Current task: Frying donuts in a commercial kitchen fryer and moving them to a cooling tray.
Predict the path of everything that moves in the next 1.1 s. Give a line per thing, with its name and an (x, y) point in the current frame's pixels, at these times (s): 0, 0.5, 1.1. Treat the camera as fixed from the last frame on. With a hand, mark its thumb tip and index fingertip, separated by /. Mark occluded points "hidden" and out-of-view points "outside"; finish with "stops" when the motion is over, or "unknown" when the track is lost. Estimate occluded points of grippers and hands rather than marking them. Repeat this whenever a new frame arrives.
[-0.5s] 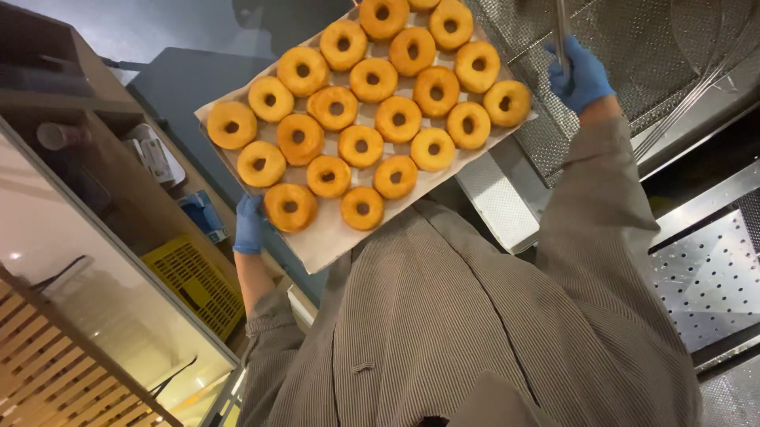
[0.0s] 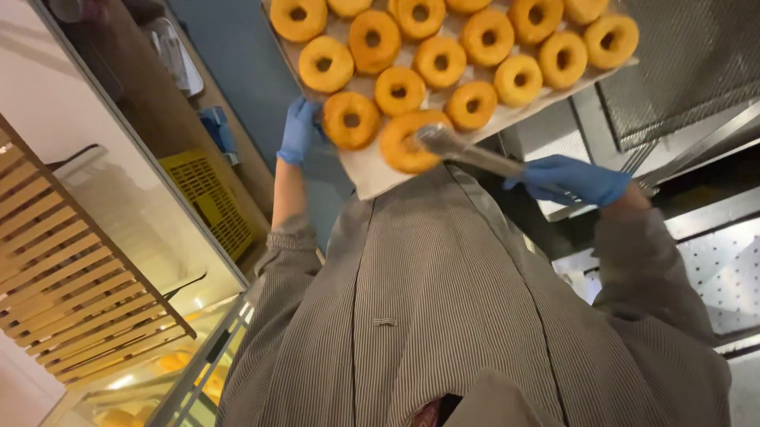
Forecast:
paper-lined tray of donuts: (445, 45) (417, 77) (417, 49)
metal tongs: (493, 163) (470, 200) (634, 148)
golden ring donut: (412, 141) (385, 158) (378, 158)
left hand: (314, 104)/(320, 108) (317, 98)/(324, 88) (311, 100)/(311, 96)
right hand: (526, 172)/(509, 184) (501, 230)/(501, 219) (595, 166)/(639, 179)

